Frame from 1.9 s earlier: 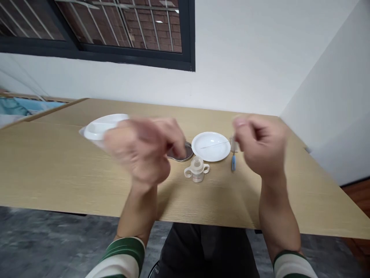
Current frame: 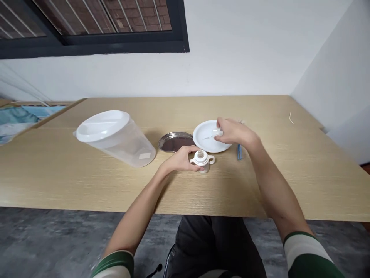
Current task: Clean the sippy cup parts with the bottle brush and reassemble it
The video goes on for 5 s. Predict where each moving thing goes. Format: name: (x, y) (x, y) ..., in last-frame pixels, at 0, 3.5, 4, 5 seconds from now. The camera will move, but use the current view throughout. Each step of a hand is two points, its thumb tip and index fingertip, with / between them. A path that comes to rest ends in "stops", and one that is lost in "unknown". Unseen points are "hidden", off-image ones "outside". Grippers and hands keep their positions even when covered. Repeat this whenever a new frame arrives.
white screw ring: (201, 158) (198, 151) (198, 141) (198, 129)
silicone spout with weighted straw: (201, 154) hidden (199, 154) (193, 145)
right hand: (217, 138)/(218, 129) (201, 153)/(200, 153) (198, 143)/(206, 148) (197, 113)/(200, 134)

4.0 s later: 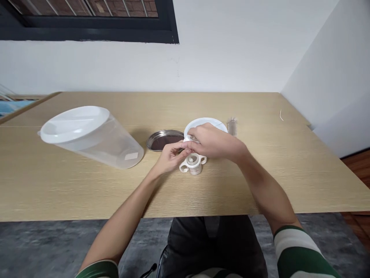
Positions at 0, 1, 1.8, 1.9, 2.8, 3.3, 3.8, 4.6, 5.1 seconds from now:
white screw ring: (188, 140) (188, 128) hidden hidden (214, 133) stops
silicone spout with weighted straw: (190, 154) (183, 144) (180, 140) (180, 140) (178, 140) (182, 141) (202, 128) (195, 135) (194, 136)
left hand: (191, 152)/(194, 152) (180, 141)/(185, 144) (181, 144)/(185, 146) (181, 144)/(185, 146) (178, 143)/(185, 143) (181, 147)/(186, 146) (168, 133)/(179, 136) (195, 175)/(201, 151) (196, 176)/(201, 153)
right hand: (188, 142)/(197, 148) (187, 110)/(190, 133) (203, 127)/(210, 119) (203, 129)/(211, 122) (217, 133)/(216, 132) (173, 138)/(176, 132) (196, 123)/(199, 117) (190, 137)/(193, 133) (191, 137)/(193, 140)

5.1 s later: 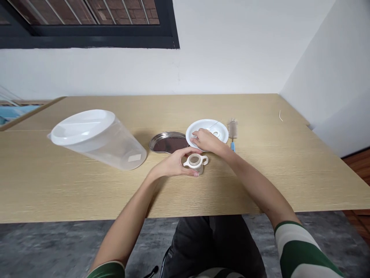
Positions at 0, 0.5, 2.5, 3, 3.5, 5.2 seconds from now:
translucent pitcher with white lid: (98, 139) (98, 139) hidden (165, 147) (181, 149) (142, 118)
right hand: (192, 139)/(194, 141) (199, 119)/(198, 115) (254, 130)/(254, 129) (251, 130)/(250, 130) (251, 130)/(250, 129) (247, 130)/(246, 131)

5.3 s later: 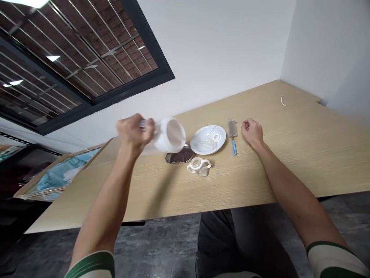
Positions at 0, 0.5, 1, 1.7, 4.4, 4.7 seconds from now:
translucent pitcher with white lid: (164, 136) (188, 123) (195, 132) (188, 132) (129, 163) (129, 163)
left hand: (152, 123)/(143, 131) (199, 105)/(190, 108) (205, 113)/(195, 116) (198, 111)/(189, 116) unknown

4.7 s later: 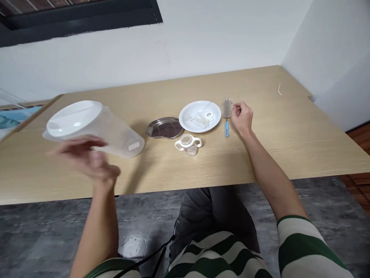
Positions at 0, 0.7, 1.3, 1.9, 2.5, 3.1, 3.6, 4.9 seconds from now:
bottle brush with blue handle: (227, 118) (227, 118) (225, 118) (228, 111) (235, 99) (211, 98) (196, 107) (202, 103)
clear dome cap: (201, 120) (201, 120) (201, 120) (197, 117) (179, 108) (170, 115) (167, 115) (166, 114)
left hand: (123, 149)/(103, 136) (191, 154)/(179, 140) (187, 114)/(195, 111) (193, 118)/(198, 112) (182, 115)/(173, 105) (176, 121)/(167, 112) (173, 121)/(156, 113) (173, 122)/(153, 113)
right hand: (234, 108)/(234, 109) (223, 115)/(230, 122) (224, 125)/(227, 127) (228, 117)/(229, 122) (240, 104)/(235, 112) (221, 108)/(220, 108) (208, 120)/(207, 116) (212, 117)/(213, 115)

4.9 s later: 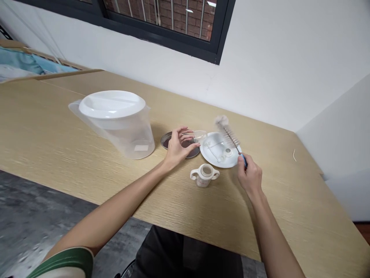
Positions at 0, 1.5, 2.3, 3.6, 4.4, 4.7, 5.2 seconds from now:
bottle brush with blue handle: (232, 141) (225, 143) (229, 141) (224, 145) (220, 147) (229, 143) (228, 143)
left hand: (199, 147)/(186, 130) (198, 142)/(191, 130) (193, 134)/(195, 133) (198, 143)/(189, 129) (197, 142)/(190, 127) (195, 141)/(191, 125) (195, 140)/(195, 126)

